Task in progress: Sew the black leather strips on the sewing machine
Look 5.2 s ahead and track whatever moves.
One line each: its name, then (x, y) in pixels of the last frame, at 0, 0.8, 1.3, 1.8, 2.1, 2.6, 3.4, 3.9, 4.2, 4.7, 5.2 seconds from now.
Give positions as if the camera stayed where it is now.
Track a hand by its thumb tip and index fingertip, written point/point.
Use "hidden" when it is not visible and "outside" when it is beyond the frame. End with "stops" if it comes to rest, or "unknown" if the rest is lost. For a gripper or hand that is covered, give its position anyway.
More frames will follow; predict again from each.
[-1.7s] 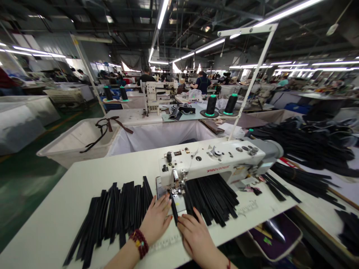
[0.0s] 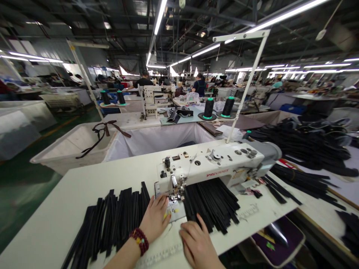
black leather strip: hidden hidden hidden hidden hidden hidden (190, 213) (180, 241) (175, 228) (175, 222) (176, 226)
left hand: (168, 214)/(170, 201) (162, 195)/(168, 190) (156, 219)/(160, 209) (167, 264)/(166, 242) outside/(168, 247) (163, 266)/(167, 246) (166, 258)/(170, 241) (165, 232)/(174, 219) (167, 226)/(173, 214) (169, 221)/(172, 209) (169, 225)/(174, 212)

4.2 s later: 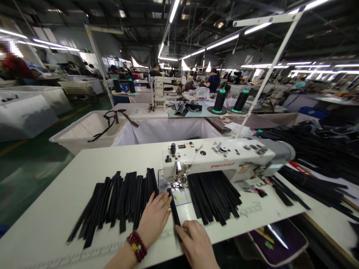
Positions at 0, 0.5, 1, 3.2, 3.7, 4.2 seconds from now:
black leather strip: (174, 211) (175, 207) (175, 209) hidden (171, 219) (175, 211)
right hand: (186, 237)/(176, 227) (181, 229)/(174, 222) (180, 236)/(175, 227) (176, 227)/(171, 223) (175, 243)/(168, 236) (182, 228)/(177, 228)

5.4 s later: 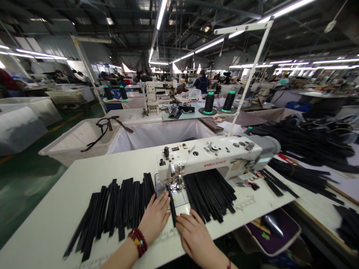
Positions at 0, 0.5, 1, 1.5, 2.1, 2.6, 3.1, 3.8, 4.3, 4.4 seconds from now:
black leather strip: (172, 207) (171, 199) (169, 192) hidden hidden (150, 189) stops
black leather strip: hidden hidden hidden hidden hidden hidden hidden hidden (185, 219) (185, 227)
left hand: (167, 211)/(172, 200) (166, 204)/(169, 193) (166, 200)/(169, 191) (166, 199)/(169, 190) (165, 199)/(169, 191) (158, 190)/(162, 189) (171, 221)/(180, 213) (170, 226)/(179, 217) (169, 220)/(180, 208) (169, 220)/(180, 210)
right hand: (183, 234)/(174, 227) (177, 215)/(172, 210) (172, 198)/(170, 195) (179, 222)/(173, 215) (182, 228)/(174, 224) (189, 222)/(184, 213) (192, 207)/(192, 200) (190, 208)/(189, 207) (196, 233)/(192, 237) (198, 243)/(193, 246)

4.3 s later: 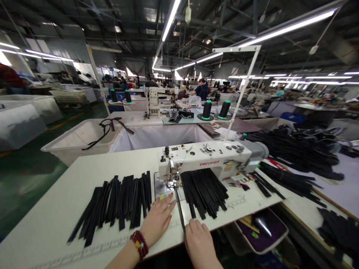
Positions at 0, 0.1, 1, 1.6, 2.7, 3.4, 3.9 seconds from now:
black leather strip: (181, 213) (180, 220) (170, 204) stops
left hand: (166, 214)/(176, 203) (166, 214)/(176, 205) (164, 202)/(168, 194) stops
right hand: (190, 226)/(186, 230) (191, 233)/(187, 237) (175, 223)/(171, 222) stops

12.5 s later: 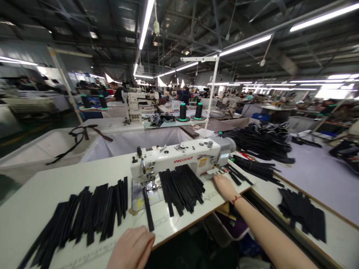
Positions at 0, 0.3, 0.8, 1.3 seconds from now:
left hand: (151, 242)/(155, 239) (152, 228)/(155, 231) (148, 234)/(154, 236) (133, 206)/(135, 208)
right hand: (212, 180)/(213, 178) (212, 198)/(207, 196) (177, 223)/(178, 227) (218, 181)/(217, 179)

